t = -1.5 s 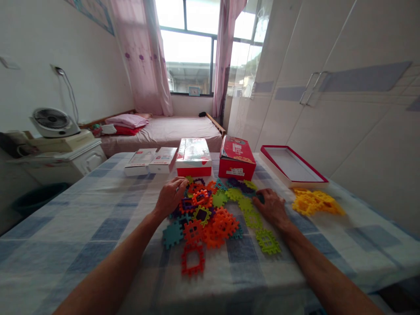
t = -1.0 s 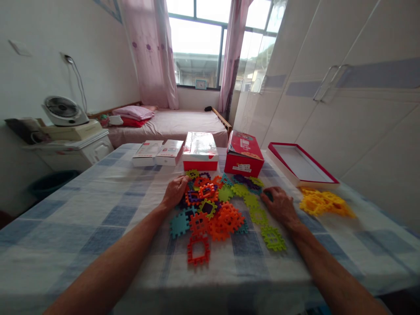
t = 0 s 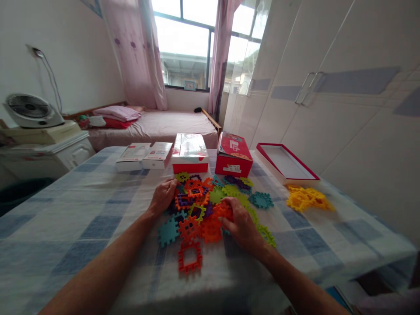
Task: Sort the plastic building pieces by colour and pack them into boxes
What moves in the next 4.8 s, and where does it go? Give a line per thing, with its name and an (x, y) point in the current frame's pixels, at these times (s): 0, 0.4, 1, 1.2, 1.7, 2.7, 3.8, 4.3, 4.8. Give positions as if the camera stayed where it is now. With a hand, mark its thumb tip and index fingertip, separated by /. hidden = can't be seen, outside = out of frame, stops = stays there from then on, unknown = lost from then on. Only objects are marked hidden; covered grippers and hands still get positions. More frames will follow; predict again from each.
first bunch of orange building pieces: (220, 215) (215, 230) (211, 235) (219, 229) (192, 230) (176, 268) (306, 223) (338, 215) (356, 220)
right hand: (223, 217)/(221, 202) (218, 235)/(212, 211) (215, 241)/(208, 227) (215, 237)/(215, 225) (194, 237)/(191, 217) (173, 282)/(176, 262) (302, 213)/(301, 212) (331, 206)/(333, 204) (358, 208)/(368, 211)

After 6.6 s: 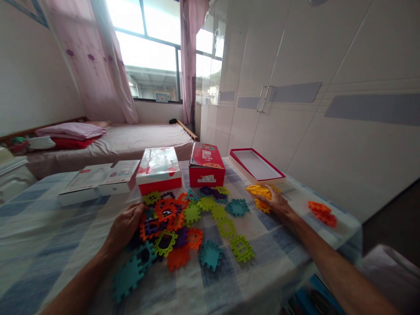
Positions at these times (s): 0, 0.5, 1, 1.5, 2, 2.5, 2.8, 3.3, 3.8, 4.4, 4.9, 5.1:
pile of yellow building pieces: (262, 196) (259, 200) (257, 204) (256, 199) (258, 202) stops
second bunch of orange building pieces: (166, 210) (166, 210) (166, 210) (166, 210) (166, 210) (166, 210) (162, 210) (175, 224) (170, 234) (192, 215) (197, 210) (193, 218)
lime green square frame piece: (165, 242) (165, 242) (165, 242) (165, 242) (165, 242) (165, 242) (165, 242) (165, 242) (165, 242) (186, 235) (189, 231) (180, 260)

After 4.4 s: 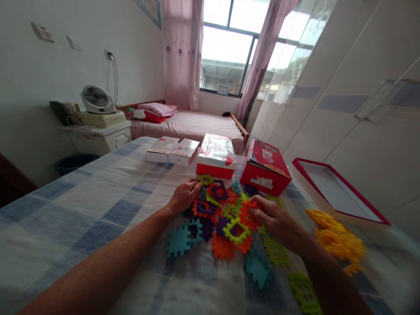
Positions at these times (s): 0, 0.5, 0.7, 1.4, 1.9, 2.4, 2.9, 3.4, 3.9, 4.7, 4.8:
second bunch of orange building pieces: (250, 214) (262, 212) (254, 219) (250, 219) (375, 245) outside (414, 282) stops
lime green square frame piece: (236, 231) (241, 228) (225, 252) (225, 252) (225, 252) (225, 252) (225, 252) (239, 249) (245, 259) stops
solid purple square piece: (224, 227) (224, 227) (224, 227) (224, 227) (224, 227) (224, 227) (224, 227) (224, 227) (245, 228) (250, 234) (251, 235)
right hand: (250, 208)/(249, 214) (262, 202)/(255, 207) (255, 213)/(256, 221) (256, 227)/(252, 221) (380, 241)/(375, 231) outside (290, 244)/(284, 235) (237, 250)/(233, 230) (243, 226)/(243, 216) (228, 239)/(222, 239) (232, 227)/(224, 223)

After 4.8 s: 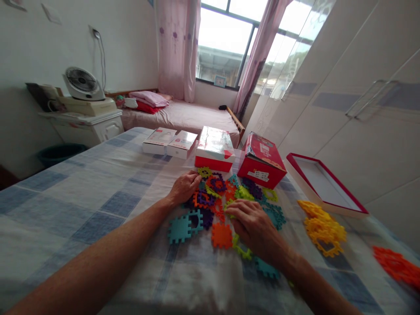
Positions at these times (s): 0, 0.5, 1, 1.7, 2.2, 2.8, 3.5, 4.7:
third bunch of orange building pieces: (229, 191) (229, 194) (228, 187) (228, 188) (234, 184) (222, 188) (218, 186) (231, 175)
right hand: (231, 216)/(223, 213) (233, 200)/(232, 195) (231, 196)/(226, 189) (232, 197)/(225, 184) (236, 182)/(237, 185) (222, 186)/(226, 188) (225, 193)/(225, 192) (234, 174)/(235, 170)

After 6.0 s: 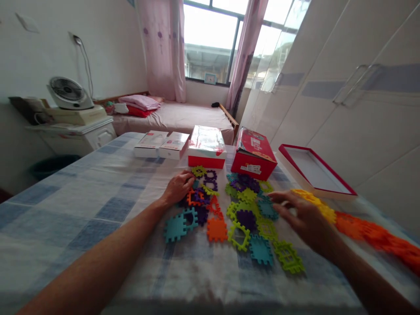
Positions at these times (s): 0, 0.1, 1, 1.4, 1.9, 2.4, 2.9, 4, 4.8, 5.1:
fourth bunch of orange building pieces: (217, 230) (217, 230) (217, 229) (218, 224) (214, 206) (223, 191) (209, 195) (181, 187) (236, 172) (368, 211)
left hand: (194, 178)/(197, 181) (194, 178)/(197, 182) (190, 173)/(195, 178) (190, 173)/(195, 178) (189, 172)/(194, 177) (184, 168)/(190, 171) (185, 169)/(190, 172) (169, 160)/(182, 167) (167, 158)/(185, 164) (170, 159)/(187, 166)
right hand: (276, 207)/(272, 200) (241, 224)/(236, 216) (220, 239)/(213, 224) (221, 223)/(211, 212) (214, 215)/(213, 196) (221, 198)/(222, 195) (210, 195)/(212, 196) (181, 184)/(180, 182) (232, 170)/(230, 163) (360, 200)/(362, 193)

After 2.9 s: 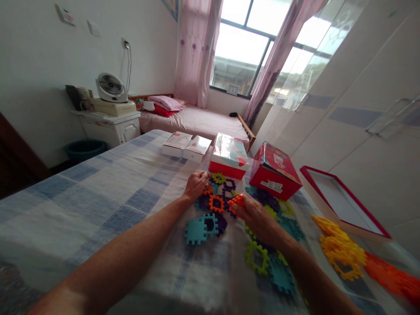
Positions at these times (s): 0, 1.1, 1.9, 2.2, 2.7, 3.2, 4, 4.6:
fourth bunch of orange building pieces: (236, 205) (206, 191) (274, 189) (417, 261) (419, 273) stops
left hand: (208, 174)/(211, 177) (196, 163)/(205, 171) (195, 161)/(210, 170) (197, 162)/(210, 172) (197, 162)/(211, 172) (201, 164)/(210, 175) stops
right hand: (234, 205)/(234, 207) (205, 188)/(202, 186) (264, 185)/(261, 177) (403, 246)/(403, 238) outside (319, 234)/(311, 222) (277, 204)/(276, 200) (258, 200)/(257, 196)

